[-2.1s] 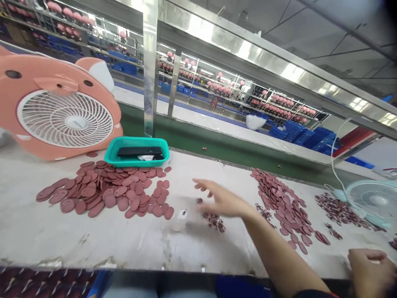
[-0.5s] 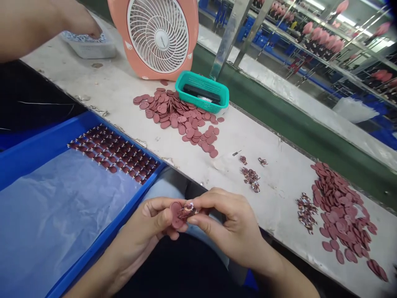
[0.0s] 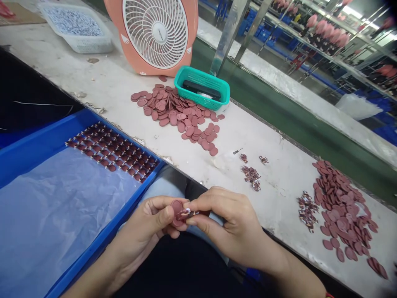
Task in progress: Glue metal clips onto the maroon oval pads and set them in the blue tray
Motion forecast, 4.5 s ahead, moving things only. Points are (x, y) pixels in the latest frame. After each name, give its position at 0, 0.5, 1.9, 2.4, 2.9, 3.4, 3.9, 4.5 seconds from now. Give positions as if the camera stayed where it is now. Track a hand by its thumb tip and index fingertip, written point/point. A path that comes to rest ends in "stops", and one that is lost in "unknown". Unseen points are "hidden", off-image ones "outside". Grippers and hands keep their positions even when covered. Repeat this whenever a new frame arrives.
maroon oval pad: (177, 213) (176, 212) (175, 211) (176, 210) (175, 208) (169, 203) (171, 185) (117, 178)
shiny metal clip: (187, 213) (181, 214) (172, 215) (176, 213) (176, 212) (167, 207) (166, 190) (120, 175)
left hand: (177, 208)/(187, 210) (178, 207)/(184, 212) (178, 204)/(183, 213) (179, 204)/(185, 210) (178, 202)/(183, 208) (167, 197)/(177, 204) (156, 186)/(172, 186) (125, 175)/(123, 179)
right hand: (189, 218)/(184, 212) (187, 219)/(180, 216) (185, 218)/(176, 216) (186, 217)/(180, 214) (185, 216)/(178, 212) (174, 224)/(173, 190) (177, 196)/(173, 190) (162, 201)/(155, 194)

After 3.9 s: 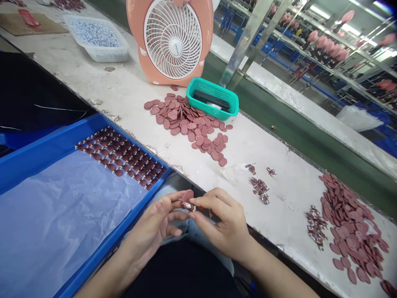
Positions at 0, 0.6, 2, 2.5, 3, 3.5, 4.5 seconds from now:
clear plastic glue bottle: (234, 172) (234, 172) (234, 172) (234, 172) (234, 172) (234, 172) (277, 228)
maroon oval pad: (187, 198) (128, 185) hidden hidden hidden hidden hidden
maroon oval pad: hidden hidden hidden hidden (198, 208) (190, 235) (184, 215)
shiny metal clip: (189, 206) (133, 184) hidden hidden hidden hidden hidden
shiny metal clip: (274, 127) (274, 127) hidden (284, 161) hidden hidden hidden
left hand: (174, 198)/(185, 198) (137, 182)/(133, 185) unknown
right hand: (194, 210)/(190, 203) (176, 214)/(171, 207) (292, 137)/(295, 137) (275, 173)/(275, 164) (203, 205)/(199, 203) (214, 202)/(216, 198) (293, 243)/(263, 207)

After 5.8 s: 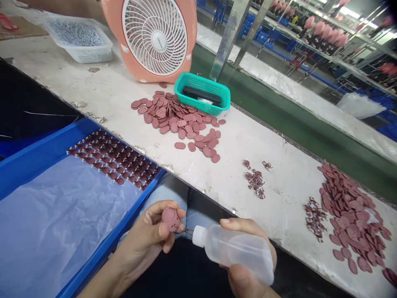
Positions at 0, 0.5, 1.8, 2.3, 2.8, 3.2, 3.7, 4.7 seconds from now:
clear plastic glue bottle: (236, 250) (235, 250) (222, 175) stops
maroon oval pad: (171, 219) (171, 220) hidden hidden (175, 209) (183, 228) stops
shiny metal clip: (261, 193) (261, 193) (261, 193) (269, 194) (270, 193) (200, 220) (192, 227) (189, 235)
right hand: (236, 275)/(224, 224) (236, 268)/(224, 224) (216, 185)/(226, 166) (269, 195)/(263, 195) (274, 191)/(264, 186) (200, 231)/(197, 218) (192, 240)/(188, 228) (192, 237)/(185, 237)

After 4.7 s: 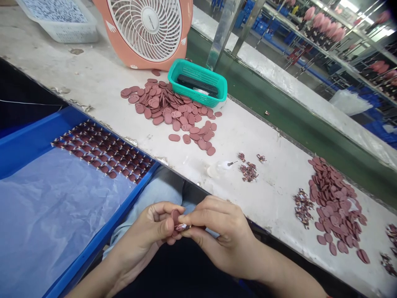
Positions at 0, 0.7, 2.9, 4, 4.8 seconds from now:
clear plastic glue bottle: (219, 169) (219, 169) (219, 169) (219, 169) (225, 176)
maroon oval pad: (176, 220) (174, 222) (116, 176) (117, 179) hidden
shiny metal clip: (182, 227) (179, 227) (112, 176) hidden hidden
left hand: (177, 218)/(181, 212) (172, 221)/(180, 216) (121, 174)/(117, 177) (119, 177)/(114, 178) (173, 170)/(182, 163)
right hand: (185, 229)/(178, 228) (181, 239)/(175, 219) (294, 126)/(290, 126) (259, 175)/(259, 167) (215, 175)/(218, 169)

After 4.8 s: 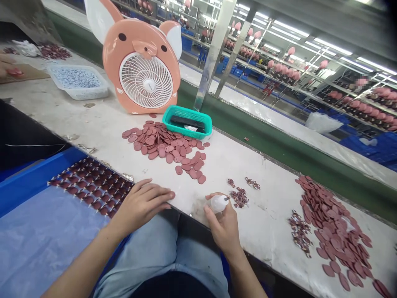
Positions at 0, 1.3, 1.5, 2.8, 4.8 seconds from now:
clear plastic glue bottle: (215, 204) (234, 226) (253, 226) (223, 266) (210, 188)
maroon oval pad: hidden (158, 236) (160, 239) (163, 246) hidden
left hand: (168, 202)/(176, 195) (154, 233)/(159, 223) (154, 239)/(160, 225) (162, 251)/(163, 232) unknown
right hand: (207, 205)/(209, 198) (226, 236)/(225, 210) (255, 232)/(240, 209) (222, 282)/(210, 244) (218, 192)/(217, 171)

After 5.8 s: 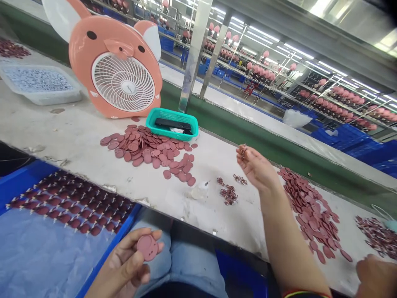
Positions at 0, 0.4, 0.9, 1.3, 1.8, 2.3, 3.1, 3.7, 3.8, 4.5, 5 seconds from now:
maroon oval pad: (148, 247) (156, 273) (160, 273) (162, 270) (162, 267) (161, 270) (160, 280) (160, 279) (161, 279) (158, 267) (153, 263)
shiny metal clip: (242, 151) (182, 250) (170, 267) (171, 267) (170, 267) (168, 272) (163, 295) (161, 294) (163, 294) (160, 269) (154, 261)
left hand: (147, 246)/(148, 233) (155, 273)/(156, 251) (159, 273)/(164, 254) (160, 269)/(164, 250) (160, 265)/(165, 249) (159, 269)/(164, 251) (162, 286)/(167, 262) (163, 283)/(168, 263) (163, 283)/(168, 262) (153, 263)/(165, 250) (149, 254)/(165, 244)
right hand: (242, 148)/(238, 149) (184, 258)/(181, 242) (172, 278)/(167, 267) (173, 275)/(167, 268) (172, 276)/(165, 269) (171, 277)/(164, 272) (173, 295)/(165, 289) (171, 292)/(164, 287) (172, 293)/(164, 286) outside/(159, 246) (159, 272)/(155, 256)

